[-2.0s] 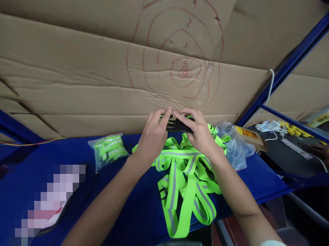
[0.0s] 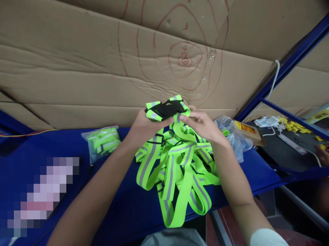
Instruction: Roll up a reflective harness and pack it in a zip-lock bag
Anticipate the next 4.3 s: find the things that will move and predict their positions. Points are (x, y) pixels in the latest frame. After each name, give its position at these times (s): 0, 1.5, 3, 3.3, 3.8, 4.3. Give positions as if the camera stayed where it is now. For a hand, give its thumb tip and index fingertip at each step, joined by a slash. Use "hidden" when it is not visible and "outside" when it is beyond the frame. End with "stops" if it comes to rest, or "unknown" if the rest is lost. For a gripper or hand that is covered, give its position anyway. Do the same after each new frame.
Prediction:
neon green reflective harness with black buckle: (166, 133) (165, 136) (180, 133) (172, 134) (165, 132) (180, 131)
left hand: (178, 118)/(170, 111) (177, 123)/(169, 112) (166, 151)/(178, 106) (181, 133)/(178, 125) (177, 136)/(172, 127) (182, 132)/(177, 122)
right hand: (179, 116)/(176, 121) (175, 128)/(176, 91) (201, 99)/(197, 101) (195, 110)/(187, 97) (172, 130)/(171, 106) (185, 106)/(180, 103)

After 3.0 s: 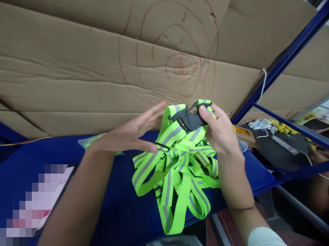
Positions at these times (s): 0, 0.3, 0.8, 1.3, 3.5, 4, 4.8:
neon green reflective harness with black buckle: (177, 137) (171, 138) (164, 136) (178, 135) (170, 138) (167, 138) (180, 138)
left hand: (165, 154)/(176, 112) (179, 136)/(175, 128) (175, 140)/(170, 131) (180, 135)/(175, 126) (182, 129)/(178, 132) (180, 126)/(173, 121) (191, 146)/(190, 128)
right hand: (196, 105)/(193, 106) (191, 115)/(184, 103) (171, 134)/(169, 112) (182, 111)/(177, 108) (178, 125)/(177, 124) (176, 119)/(175, 121) (183, 127)/(176, 115)

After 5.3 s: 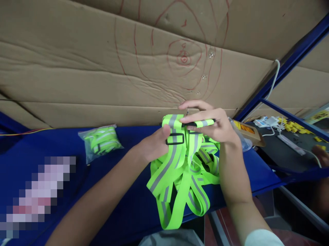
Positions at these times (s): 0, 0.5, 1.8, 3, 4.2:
neon green reflective harness with black buckle: (180, 142) (177, 135) (176, 128) (176, 131) (179, 122)
left hand: (167, 121)/(193, 124) (183, 135)/(184, 110) (163, 116)/(192, 126) (182, 132)/(189, 135) unknown
right hand: (189, 128)/(180, 122) (184, 140)/(175, 99) (186, 121)/(177, 114) (184, 133)/(168, 115) (197, 115)/(179, 100)

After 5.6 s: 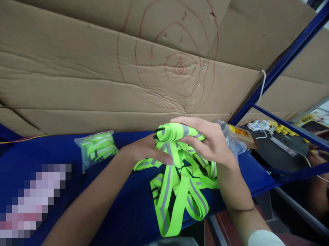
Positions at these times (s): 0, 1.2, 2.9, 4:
neon green reflective harness with black buckle: (176, 135) (159, 125) (162, 124) (232, 123)
left hand: (178, 158)/(183, 142) (171, 123)/(176, 121) (159, 115)/(162, 115) (153, 170)/(154, 154)
right hand: (181, 139)/(172, 122) (170, 130)/(155, 117) unknown

